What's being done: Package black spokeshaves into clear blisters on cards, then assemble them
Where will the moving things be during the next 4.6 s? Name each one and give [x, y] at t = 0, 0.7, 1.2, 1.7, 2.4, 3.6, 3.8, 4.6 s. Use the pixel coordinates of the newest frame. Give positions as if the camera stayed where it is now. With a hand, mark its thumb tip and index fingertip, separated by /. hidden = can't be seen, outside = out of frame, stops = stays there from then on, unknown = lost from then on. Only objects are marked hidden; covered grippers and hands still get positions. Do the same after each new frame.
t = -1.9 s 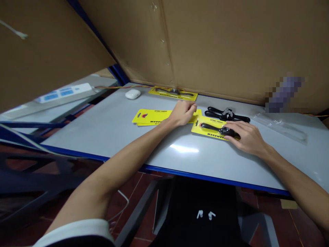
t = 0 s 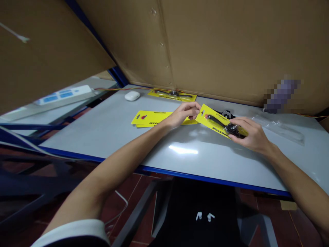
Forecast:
yellow backing card: [224, 125] [226, 137] [222, 134] [199, 117] [181, 118] [167, 118] stops
black spokeshave: [231, 128] [232, 141] [231, 138] [231, 136] [231, 138] [232, 140] [232, 140] [226, 134]
clear plastic blister: [229, 127] [230, 139] [228, 136] [229, 134] [230, 134] [272, 124] [274, 124] [281, 127]
left hand: [201, 114]/[200, 114] [202, 136]/[197, 135] [201, 127]/[195, 128] unknown
right hand: [230, 133]/[227, 121] [225, 145]/[219, 127] [225, 142]/[221, 122] [224, 140]/[223, 120] [224, 140]/[223, 123] [272, 129]/[270, 117] [267, 126]/[269, 117] [240, 136]/[241, 135]

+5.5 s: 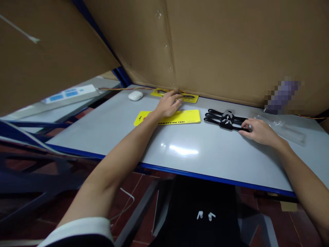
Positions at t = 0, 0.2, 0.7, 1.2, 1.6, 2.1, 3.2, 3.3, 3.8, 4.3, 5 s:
yellow backing card: [175, 95] [175, 95] [175, 95] [175, 95] [175, 96] [177, 99] [177, 101] [177, 101] [201, 106] [221, 131] [226, 128]
black spokeshave: [177, 93] [177, 93] [177, 93] [177, 93] [176, 94] [177, 97] [179, 100] [178, 99] [205, 107] [225, 134] [233, 132]
clear plastic blister: [176, 94] [176, 94] [176, 94] [176, 94] [176, 95] [177, 98] [178, 100] [178, 100] [203, 106] [224, 132] [230, 130]
right hand: [240, 131]/[242, 130] [239, 131]/[242, 130] [242, 125]/[244, 128] [243, 125]/[244, 128] [243, 125]/[243, 128] [243, 125]/[243, 128] [244, 122]/[249, 129] [243, 122]/[247, 129] [236, 131]/[236, 125] [226, 140]/[221, 127] [227, 135]/[229, 116]

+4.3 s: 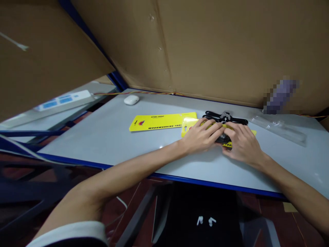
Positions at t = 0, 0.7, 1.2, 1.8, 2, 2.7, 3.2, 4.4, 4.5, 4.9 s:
yellow backing card: [218, 134] [224, 130] [224, 131] [224, 131] [225, 131] [215, 124] [206, 121] [168, 120] [168, 119] [165, 119]
black spokeshave: [223, 137] [231, 135] [231, 136] [232, 135] [233, 135] [236, 131] [233, 134] [227, 140] stops
clear plastic blister: [221, 135] [228, 133] [228, 134] [229, 134] [229, 134] [234, 130] [232, 132] [246, 109] [263, 107] [272, 124]
right hand: [224, 143]/[219, 130] [226, 137]/[227, 118] [225, 139]/[227, 120] [224, 140]/[227, 120] [225, 139]/[228, 120] [228, 136]/[231, 118] [225, 141]/[233, 128] [244, 119]/[255, 105] [259, 113]/[271, 98] [267, 124]/[271, 122]

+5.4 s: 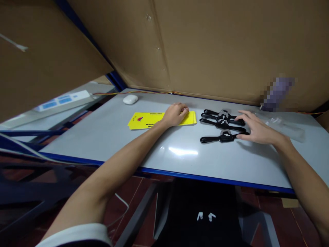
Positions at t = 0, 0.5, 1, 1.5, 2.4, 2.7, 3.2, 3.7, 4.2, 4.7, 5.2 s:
black spokeshave: [226, 137] [227, 137] [224, 130] [222, 130] [220, 130] [220, 129] [222, 129] [221, 129] [221, 127] stops
left hand: [188, 109]/[188, 112] [196, 119]/[197, 112] [196, 124]/[198, 118] [197, 124]/[198, 117] [195, 117]/[195, 111] [195, 124]/[196, 114] [194, 124]/[196, 113] [196, 124]/[198, 117] [196, 124]/[197, 117] [199, 125]/[198, 119] [201, 122]/[203, 120]
right hand: [238, 134]/[235, 122] [233, 137]/[237, 134] [230, 135]/[237, 135] [229, 133]/[231, 126] [228, 133]/[229, 130] [227, 134]/[231, 133] [230, 133]/[235, 133] [230, 132]/[234, 132] [229, 130]/[234, 130] [231, 130]/[236, 129] [233, 128]/[233, 129]

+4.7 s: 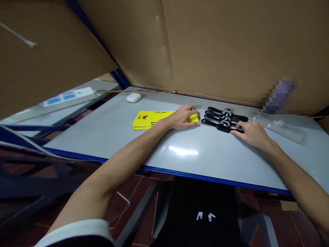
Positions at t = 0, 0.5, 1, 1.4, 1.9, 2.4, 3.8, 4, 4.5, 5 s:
black spokeshave: [224, 126] [224, 127] [225, 128] [224, 128] [223, 127] [223, 128] [221, 130] [220, 130] [220, 131] [221, 137]
clear plastic blister: [280, 127] [280, 127] [274, 126] [269, 117] [232, 124] [230, 126] [272, 120] [274, 124] [277, 127] [277, 127]
left hand: [200, 125]/[199, 119] [203, 123]/[204, 121] [209, 131]/[212, 129] [207, 129]/[212, 128] [205, 129]/[211, 125] [208, 130]/[210, 128] [200, 126]/[209, 125] [200, 125]/[209, 126] [206, 133]/[210, 130] [213, 138]/[214, 137]
right hand: [232, 131]/[237, 130] [235, 129]/[234, 130] [266, 117]/[271, 113] [264, 116]/[270, 110] [231, 128]/[232, 120] [226, 132]/[230, 122] [274, 118]/[273, 110] [264, 121]/[272, 121] [233, 129]/[231, 128] [224, 137]/[228, 139]

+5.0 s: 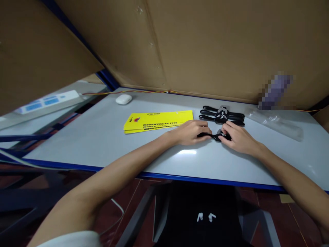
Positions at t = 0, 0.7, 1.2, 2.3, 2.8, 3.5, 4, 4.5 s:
left hand: [210, 137]/[211, 136] [211, 144]/[199, 146] [217, 145]/[204, 150] [216, 146]/[205, 149] [206, 142]/[198, 141] [213, 140]/[210, 138] stops
right hand: [221, 136]/[225, 137] [216, 134]/[227, 142] [220, 131]/[222, 136] [218, 135]/[228, 142] [219, 142]/[222, 138] [214, 138]/[216, 136] [221, 137]/[213, 138] [219, 143]/[212, 137]

